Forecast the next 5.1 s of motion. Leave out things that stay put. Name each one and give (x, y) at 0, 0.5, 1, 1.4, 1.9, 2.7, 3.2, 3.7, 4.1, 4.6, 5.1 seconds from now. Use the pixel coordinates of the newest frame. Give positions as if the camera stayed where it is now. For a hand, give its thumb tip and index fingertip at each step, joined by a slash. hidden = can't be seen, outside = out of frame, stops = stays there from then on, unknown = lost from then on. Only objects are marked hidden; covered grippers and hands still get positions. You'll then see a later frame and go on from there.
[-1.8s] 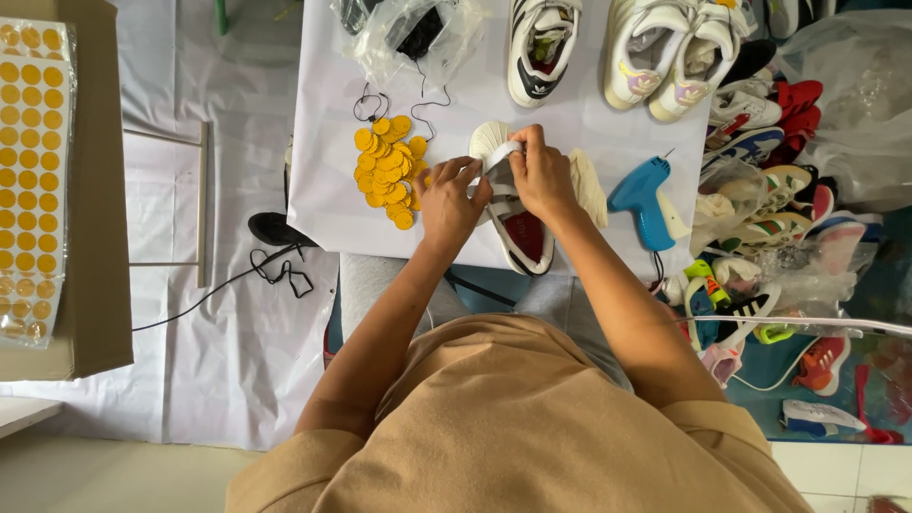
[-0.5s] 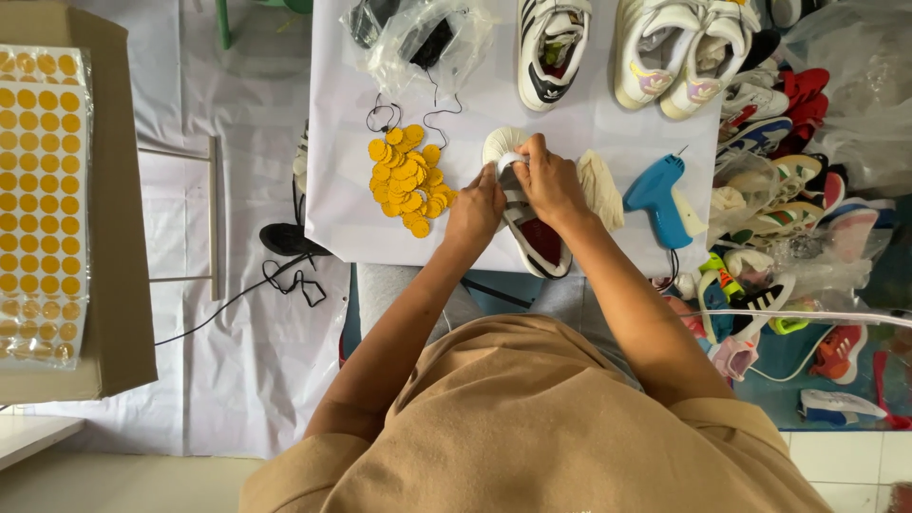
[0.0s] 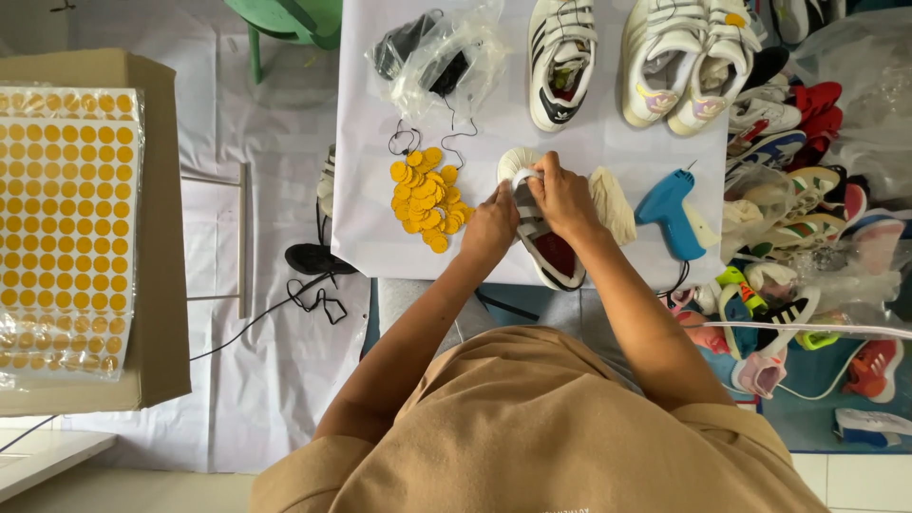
white velcro sneaker with red insole: (540, 221) (539, 218) (543, 215) (543, 215) (547, 212) (544, 211) (551, 200) (551, 200) (551, 200) (551, 200) (550, 209)
cream wad of shoe stuffing: (613, 204) (613, 204) (608, 198) (606, 198) (632, 197) (585, 239) (590, 245) (565, 276) (578, 266) (588, 231) (625, 255)
left hand: (513, 205)/(507, 183) (503, 191)/(504, 191) (500, 193)/(500, 196) (500, 191)/(502, 182) (536, 226)/(538, 219) (552, 236)/(536, 224) (563, 208)/(560, 186) (595, 229)/(606, 223) (603, 215)/(602, 205) (583, 220)/(586, 202) (542, 200)/(542, 185)
right hand: (530, 178)/(540, 170) (544, 188)/(564, 150) (612, 206)/(634, 173) (593, 229)/(624, 180) (615, 217)/(649, 181) (590, 258)/(590, 224) (607, 264)/(582, 228) (548, 314)/(538, 281) (552, 274)/(560, 251) (567, 280)/(595, 214) (622, 278)/(649, 240)

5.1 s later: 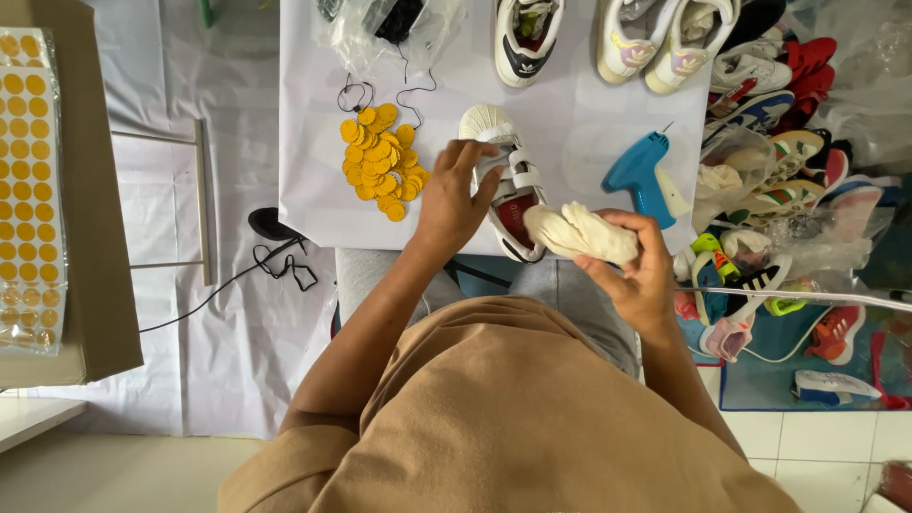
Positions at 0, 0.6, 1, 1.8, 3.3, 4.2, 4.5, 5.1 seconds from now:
white velcro sneaker with red insole: (503, 182) (506, 179) (507, 179) (505, 182) (504, 185) (509, 214) stops
cream wad of shoe stuffing: (581, 234) (553, 249) (553, 248) (528, 232) hidden (503, 245) stops
left hand: (496, 171)/(496, 155) (507, 194)/(508, 192) (510, 192)/(509, 189) (510, 187)/(505, 184) (501, 218)/(495, 198) (487, 236)/(481, 200) (487, 237)/(450, 204) (493, 240)/(478, 209)
right hand: (576, 259)/(607, 218) (545, 268)/(567, 245) (542, 264)/(565, 231) (524, 257)/(532, 222) (495, 249)/(501, 215) (496, 285)/(503, 273) (496, 285)/(505, 274) (493, 285)/(513, 274)

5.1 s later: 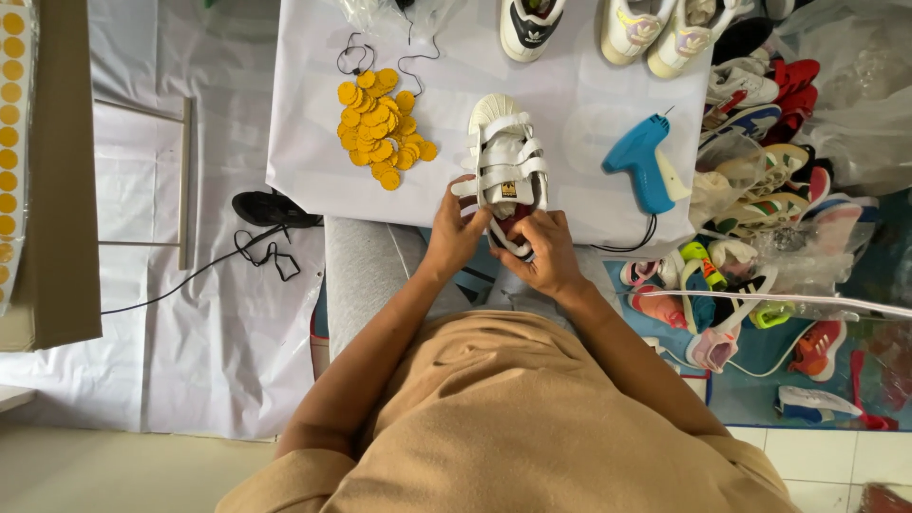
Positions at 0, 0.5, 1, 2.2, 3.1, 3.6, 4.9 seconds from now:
left hand: (492, 207)/(478, 177) (476, 138)/(476, 148) (438, 133)/(443, 137) (457, 143)/(457, 145) (486, 153)/(482, 141) (499, 147)/(502, 144) (487, 148)/(492, 145)
right hand: (491, 251)/(512, 241) (508, 163)/(539, 123) (512, 162)/(536, 130) (515, 176)/(520, 153) (516, 176)/(521, 152) (518, 177)/(521, 151) (510, 169)/(516, 145)

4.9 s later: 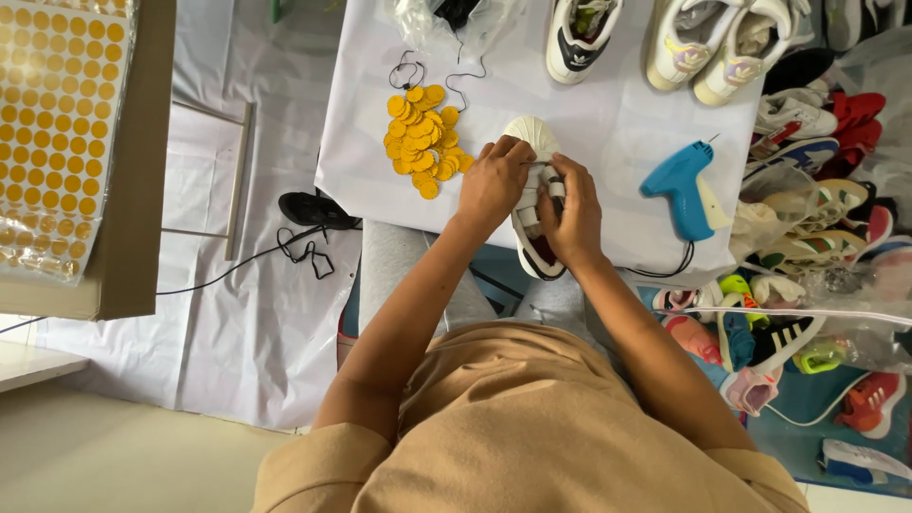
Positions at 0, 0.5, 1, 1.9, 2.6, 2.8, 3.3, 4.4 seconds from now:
left hand: (523, 165)/(528, 162) (513, 171)/(503, 173) (504, 176)/(502, 190) (495, 174)/(497, 179) (508, 179)/(502, 181) (502, 172)/(498, 172) (495, 172)/(492, 162) (516, 182)/(512, 176)
right hand: (544, 186)/(551, 164) (544, 186)/(551, 164) (543, 185)/(551, 163) (543, 186)/(549, 165) (544, 185)/(549, 166) (543, 184)/(548, 166) (543, 189)/(520, 177) (545, 189)/(568, 169)

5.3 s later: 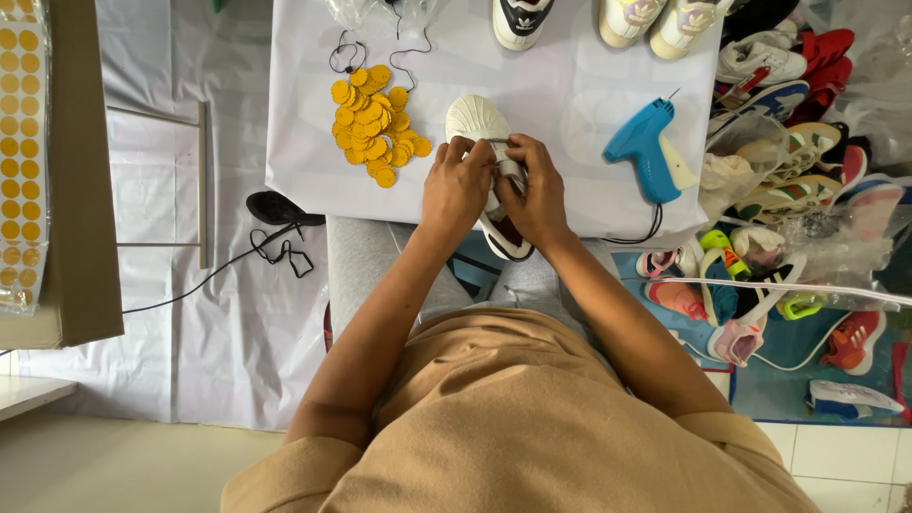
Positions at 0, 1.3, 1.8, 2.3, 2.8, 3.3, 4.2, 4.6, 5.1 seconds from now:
left hand: (485, 166)/(486, 164) (452, 184)/(461, 197) (424, 175)/(436, 191) (452, 190)/(455, 190) (450, 189)/(454, 185) (447, 182)/(459, 174) (489, 189)/(490, 173) (483, 187)/(491, 174) (481, 192)/(496, 168)
right hand: (501, 173)/(511, 156) (493, 173)/(509, 156) (509, 165)/(509, 153) (504, 168)/(506, 154) (468, 200)/(503, 154) (469, 198)/(500, 157) (484, 208)/(507, 159) (504, 199)/(514, 156) (511, 196)/(515, 162)

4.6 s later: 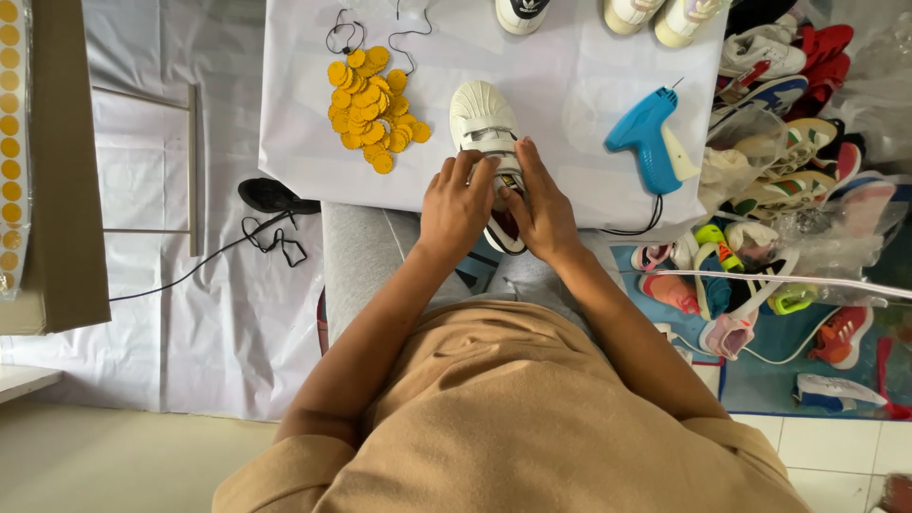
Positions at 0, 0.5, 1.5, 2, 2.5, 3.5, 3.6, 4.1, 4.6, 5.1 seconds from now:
white velcro sneaker with red insole: (490, 167) (490, 168) (492, 167) (494, 167) (548, 121) stops
blue tagging gun: (646, 135) (646, 135) (646, 135) (646, 135) (646, 135) (626, 180) (559, 212) (481, 237) (503, 230) (497, 232)
round yellow tag: (420, 131) (420, 131) (420, 131) (420, 131) (420, 131) (420, 131) (420, 131) (420, 131) (438, 143) (459, 157)
left hand: (485, 175)/(493, 162) (483, 180)/(498, 156) (484, 175)/(497, 156) (509, 207)/(493, 168) (516, 234)/(509, 168) (482, 206)/(479, 186) (468, 196)/(473, 183) (411, 141)/(421, 131) (427, 135)/(430, 128) (455, 163)/(456, 155)
right hand: (506, 188)/(517, 144) (513, 185)/(518, 151) (514, 187)/(518, 162) (529, 181)/(531, 159) (582, 155)/(596, 128) (609, 227)/(607, 165) (550, 257)/(543, 192) (466, 271)/(460, 237) (477, 250)/(479, 225) (475, 250)/(478, 227)

